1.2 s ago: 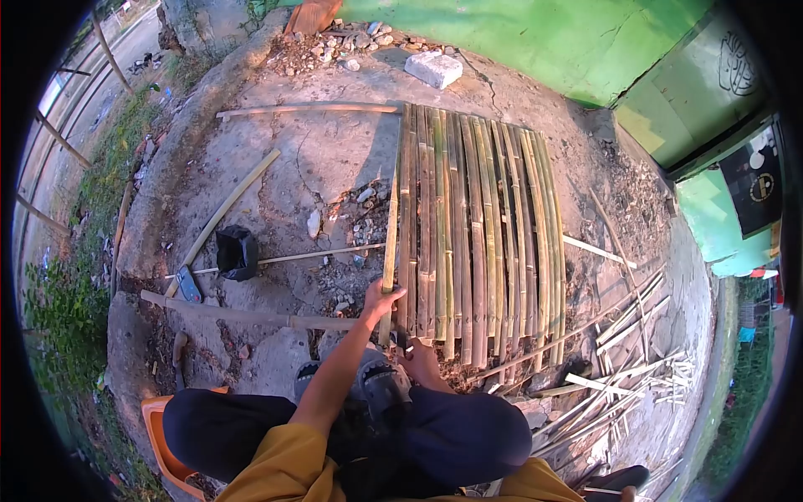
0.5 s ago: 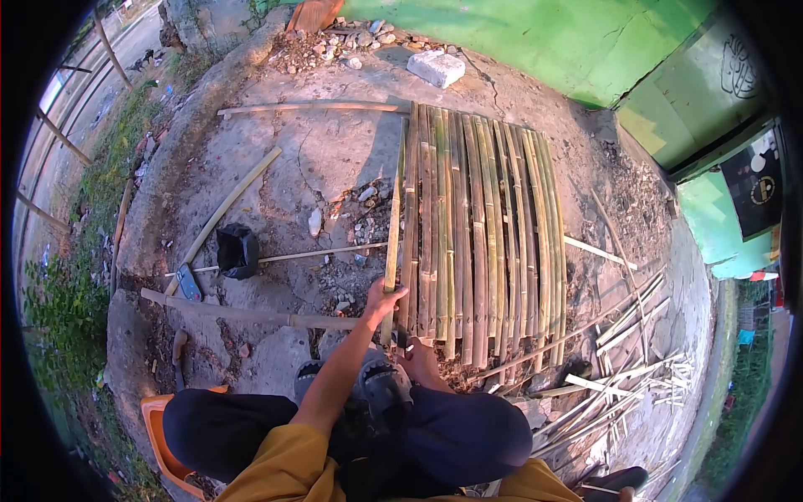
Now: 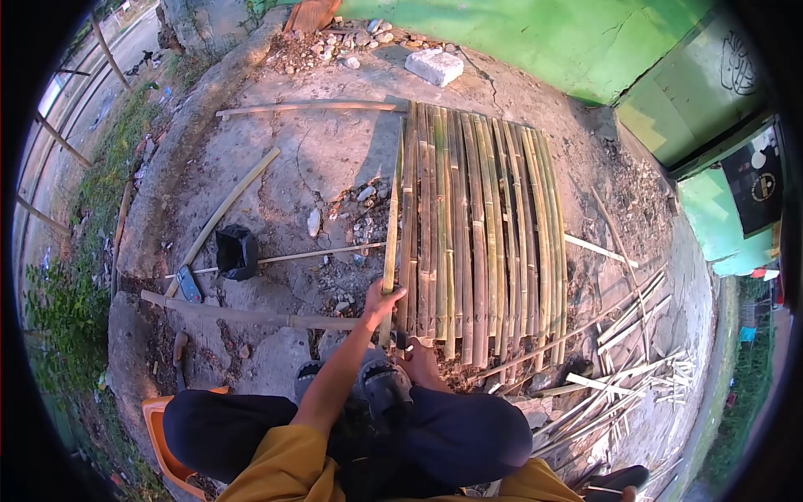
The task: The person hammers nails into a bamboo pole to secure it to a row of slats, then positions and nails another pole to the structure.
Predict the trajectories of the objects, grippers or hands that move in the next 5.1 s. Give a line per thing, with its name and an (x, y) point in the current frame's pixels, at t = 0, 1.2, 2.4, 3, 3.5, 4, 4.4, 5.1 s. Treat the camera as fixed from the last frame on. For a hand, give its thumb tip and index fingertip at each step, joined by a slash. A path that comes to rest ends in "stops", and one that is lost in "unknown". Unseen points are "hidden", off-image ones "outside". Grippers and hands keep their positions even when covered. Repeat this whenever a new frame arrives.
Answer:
yellow-green bamboo slat: (393, 228) (393, 234) (393, 230) (393, 230) (393, 231) (386, 229) (375, 212) (149, 123)
left hand: (405, 286)/(397, 281) (389, 286)/(383, 275) (396, 298)/(383, 279) (398, 304)/(382, 279) (397, 300)/(383, 282) (382, 297)/(377, 289) (388, 287)/(383, 277) (151, 185)/(151, 183)
right hand: (393, 356)/(407, 340) (396, 355)/(410, 341) (402, 348)/(419, 342) (399, 353)/(415, 343) (399, 353)/(414, 341) (400, 353)/(415, 342) (423, 318)/(425, 314) (454, 337)/(452, 330)

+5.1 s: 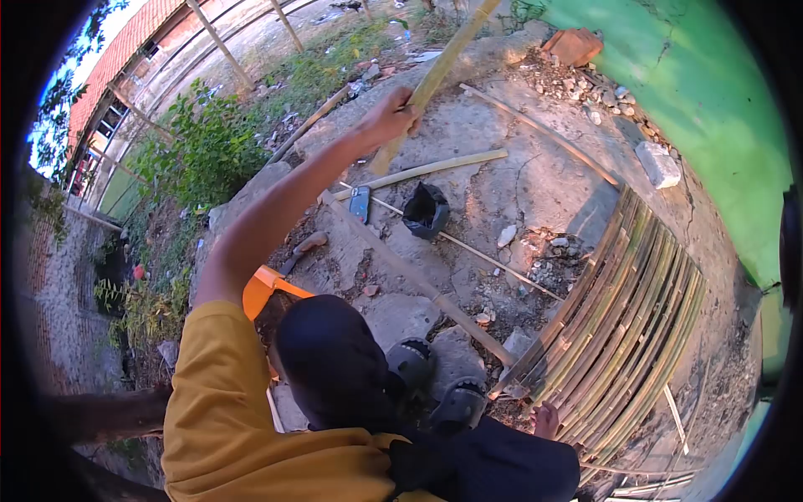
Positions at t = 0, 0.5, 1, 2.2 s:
yellow-green bamboo slat: (445, 60) (229, 244) (225, 375) hidden
left hand: (418, 110)/(417, 108) (265, 371)/(264, 369) (270, 463)/(273, 464) (322, 271)/(322, 262)
right hand: (542, 404)/(543, 398) (533, 383)/(535, 380) (541, 384)/(543, 382) outside

